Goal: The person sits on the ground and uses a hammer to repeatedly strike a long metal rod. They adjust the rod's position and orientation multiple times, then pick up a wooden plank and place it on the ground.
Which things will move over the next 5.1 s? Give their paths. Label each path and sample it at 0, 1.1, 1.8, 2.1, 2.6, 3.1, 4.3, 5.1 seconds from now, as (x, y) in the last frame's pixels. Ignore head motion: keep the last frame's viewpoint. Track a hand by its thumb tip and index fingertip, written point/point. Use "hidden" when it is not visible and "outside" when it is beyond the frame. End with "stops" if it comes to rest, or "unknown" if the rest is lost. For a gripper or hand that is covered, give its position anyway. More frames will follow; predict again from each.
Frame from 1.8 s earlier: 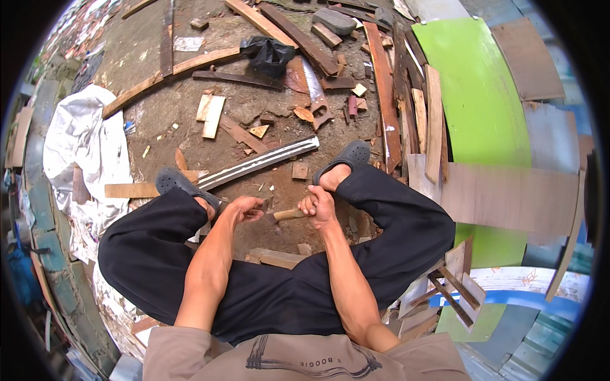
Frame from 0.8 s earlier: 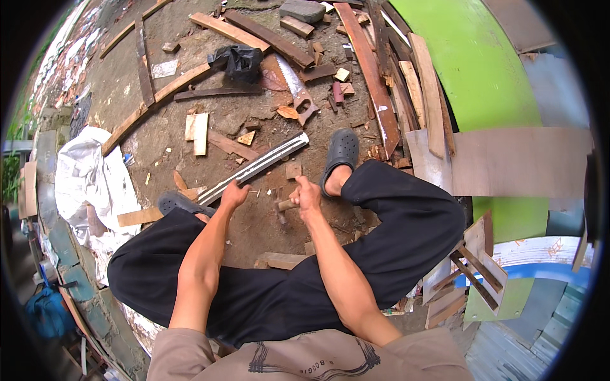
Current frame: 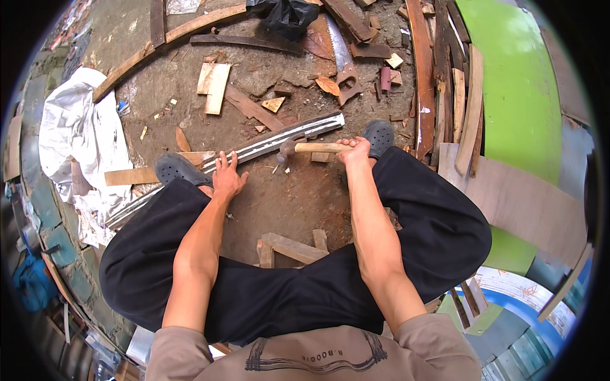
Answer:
claw hammer with wooden handle: (310, 148) (323, 142) (316, 148) (318, 150) (309, 161) (335, 138) (327, 157) (313, 151)
left hand: (246, 175)/(233, 152) (303, 153)/(292, 152) (300, 158)/(286, 157) (308, 165)/(303, 167) (286, 161)/(280, 155) (263, 150)/(232, 139) (265, 151)/(231, 144) (266, 151)/(233, 144)
right hand: (356, 137)/(357, 143) (370, 122)/(368, 129) (357, 129)/(349, 142) (336, 132)/(334, 138) (308, 165)/(306, 168) (325, 153)/(336, 150) (312, 171)/(314, 171) (296, 156)/(297, 159)

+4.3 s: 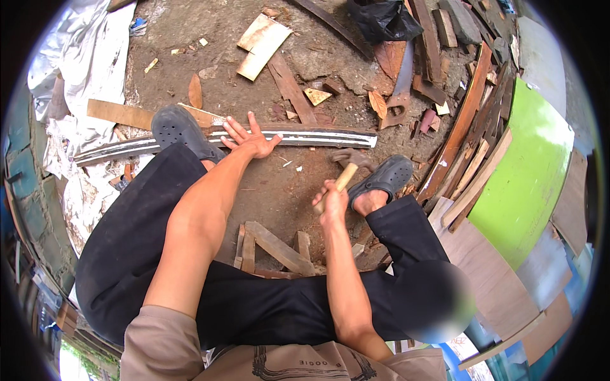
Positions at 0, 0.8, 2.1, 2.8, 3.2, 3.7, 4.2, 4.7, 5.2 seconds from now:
claw hammer with wooden handle: (347, 174) (335, 162) (346, 163) (344, 160) (353, 164) (350, 157) (347, 160) (348, 182) (351, 238)
right hand: (327, 181)/(328, 182) (316, 159)/(315, 162) (329, 174)/(331, 176) (328, 173)/(328, 179) (346, 180)/(348, 180) (342, 174)/(352, 171) (339, 178)/(347, 177) (343, 202)/(346, 205) (360, 269)/(374, 260)

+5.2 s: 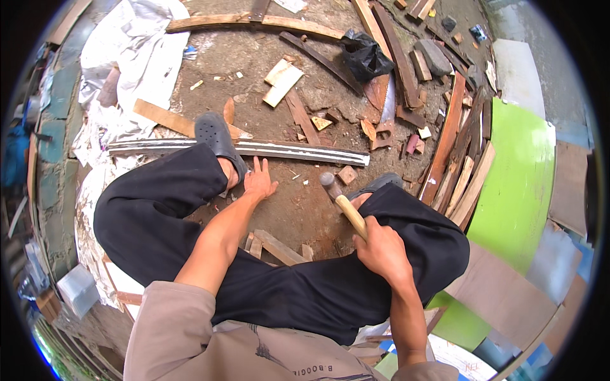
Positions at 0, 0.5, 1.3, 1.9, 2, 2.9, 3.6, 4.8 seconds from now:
claw hammer with wooden handle: (348, 210) (331, 220) (338, 217) (339, 213) (340, 212) (331, 207) (318, 201) (313, 190)
long dark wooden plank with white stripes: (240, 148) (235, 149) (236, 149) (261, 150) (258, 150) (254, 151) (244, 150) (243, 152)
left hand: (276, 183)/(264, 161) (260, 171)/(248, 153) (240, 162)/(242, 139) (271, 160)/(272, 143) (274, 158)/(270, 138) (276, 150)/(272, 144) (250, 139)/(245, 140) (249, 141)/(249, 152)
right hand: (358, 239)/(370, 231) (344, 243)/(354, 232) (347, 239)/(359, 231) (347, 234)/(359, 227) (347, 234)/(359, 227) (340, 229)/(352, 220) (332, 220)/(341, 212) (326, 213)/(338, 201)

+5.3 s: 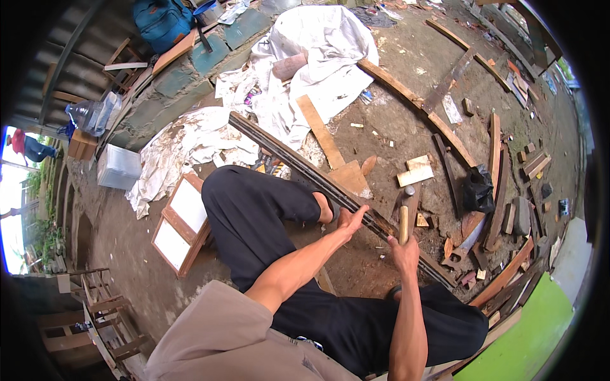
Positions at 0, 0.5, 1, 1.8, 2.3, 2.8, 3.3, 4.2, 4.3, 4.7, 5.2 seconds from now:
claw hammer with wooden handle: (404, 220) (397, 225) (399, 234) (439, 280) (423, 296) (420, 287) (416, 290) (416, 289) (415, 289) (413, 290) (409, 291)
long dark wooden plank with white stripes: (351, 205) (347, 202) (351, 214) (364, 202) (355, 199) (368, 192) (370, 195) (364, 205) stops
left hand: (365, 206)/(343, 211) (369, 219)/(367, 209) (368, 217)/(370, 216) (379, 199)/(367, 196) (360, 183)/(349, 196) (350, 185)/(341, 189) (364, 202)/(373, 186) (350, 206)/(359, 193) (348, 205)/(358, 191) (345, 193)/(350, 190) (346, 195)/(357, 186)
right hand: (390, 238)/(402, 241) (390, 243)/(403, 240) (393, 253)/(405, 249) (426, 296)/(437, 297) (417, 316)/(428, 317) (415, 308)/(427, 307) (412, 311)/(424, 310) (412, 309)/(424, 306) (411, 310)/(423, 306) stops

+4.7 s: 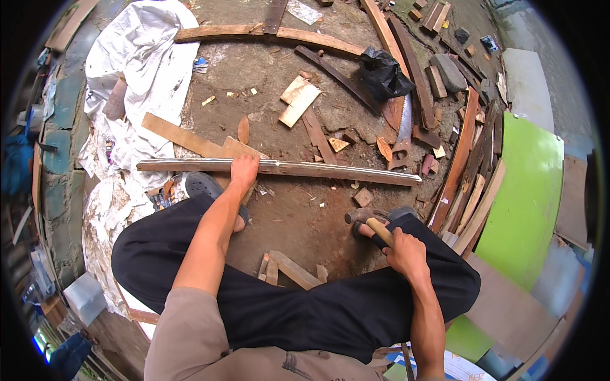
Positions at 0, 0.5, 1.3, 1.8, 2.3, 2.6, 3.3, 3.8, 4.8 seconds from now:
long dark wooden plank with white stripes: (276, 168) (277, 167) (281, 171) (285, 173) (286, 172) (290, 172) (289, 172) (286, 172) (295, 172)
left hand: (252, 168)/(254, 160) (253, 169)/(259, 152) (284, 179)/(276, 158) (289, 171)/(288, 167) (289, 164)/(285, 160) (286, 158)/(284, 149) (289, 164)/(289, 161) (295, 176)/(295, 165) (297, 173)/(294, 166)

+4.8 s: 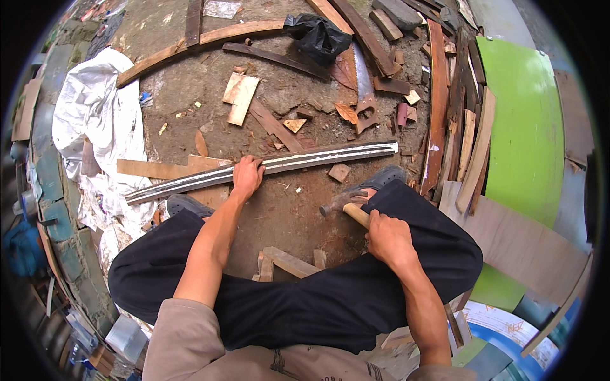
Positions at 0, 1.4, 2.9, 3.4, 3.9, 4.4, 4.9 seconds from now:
claw hammer with wooden handle: (356, 213) (340, 212) (352, 213) (348, 210) (345, 210) (356, 212) (357, 214)
long dark wooden plank with white stripes: (262, 167) (252, 178) (237, 175) (237, 174) (243, 175) (246, 174) (264, 164)
left hand: (264, 167)/(260, 161) (271, 184)/(276, 160) (208, 181)/(202, 177) (203, 181)/(197, 179) (231, 171)/(231, 187) (239, 165)/(245, 173) (273, 164)/(279, 173)
right hand: (369, 236)/(378, 223) (359, 233)/(365, 215) (367, 231)/(376, 215) (365, 229)/(372, 213) (359, 229)/(367, 212) (369, 232)/(378, 218) (370, 232)/(380, 218)

